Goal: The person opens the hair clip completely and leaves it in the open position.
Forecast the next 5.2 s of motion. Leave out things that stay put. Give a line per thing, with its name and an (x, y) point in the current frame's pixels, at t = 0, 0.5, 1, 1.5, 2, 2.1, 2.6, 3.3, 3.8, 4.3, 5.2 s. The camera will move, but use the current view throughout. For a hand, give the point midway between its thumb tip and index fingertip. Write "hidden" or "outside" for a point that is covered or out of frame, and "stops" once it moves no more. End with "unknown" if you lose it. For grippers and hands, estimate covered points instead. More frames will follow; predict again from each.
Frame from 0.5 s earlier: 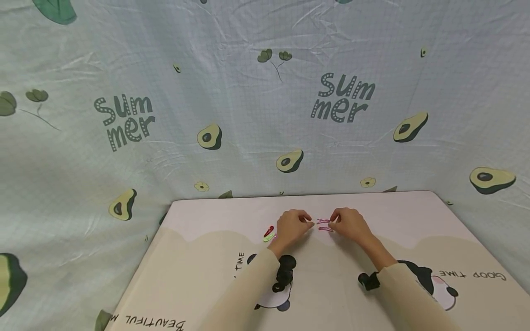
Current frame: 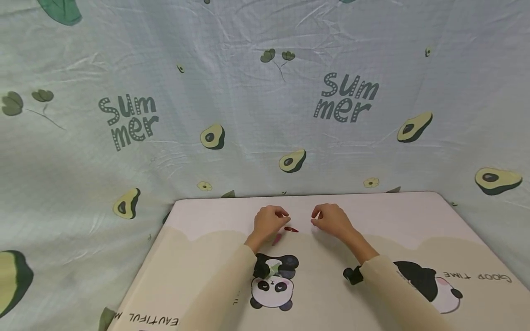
red snap hair clip: (291, 229) (291, 229) (291, 229) (290, 230) (292, 221) (294, 220) (303, 226) (309, 236) stops
left hand: (285, 217) (283, 227) (284, 228) (283, 229) (284, 221) (285, 220) (293, 227) (300, 235) stops
right hand: (309, 220) (294, 229) (293, 230) (292, 231) (296, 222) (298, 222) (307, 229) (313, 239) stops

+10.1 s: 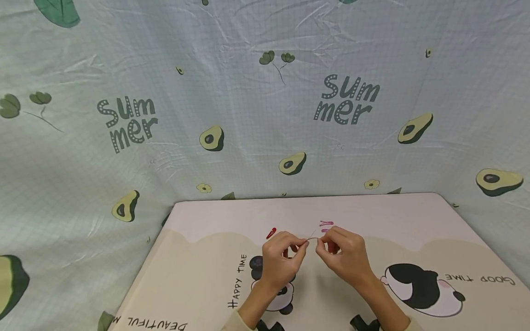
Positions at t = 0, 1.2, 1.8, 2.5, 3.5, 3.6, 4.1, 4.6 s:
red snap hair clip: (312, 237) (311, 236) (314, 233) (330, 234) (331, 240) stops
left hand: (303, 243) (302, 239) (303, 236) (320, 234) (322, 239) stops
right hand: (317, 244) (316, 239) (321, 237) (335, 238) (337, 243) stops

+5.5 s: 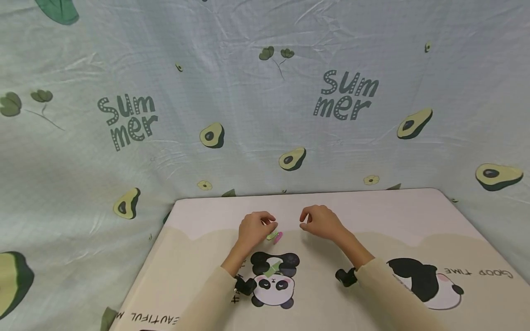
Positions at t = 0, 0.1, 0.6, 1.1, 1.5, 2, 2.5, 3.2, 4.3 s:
left hand: (273, 222) (267, 222) (261, 230) (263, 231) (263, 230) (266, 228) (265, 228) (265, 228) (272, 223)
right hand: (298, 225) (292, 224) (275, 223) (270, 227) (269, 228) (270, 229) (272, 230) (269, 238) (283, 223)

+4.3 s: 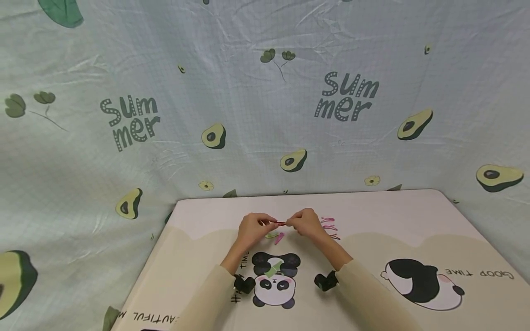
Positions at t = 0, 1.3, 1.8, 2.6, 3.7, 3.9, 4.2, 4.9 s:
red snap hair clip: (280, 223) (312, 229) (311, 235) stops
left hand: (273, 224) (302, 229) (302, 234) stops
right hand: (284, 224) (315, 232) (316, 237) (317, 239) stops

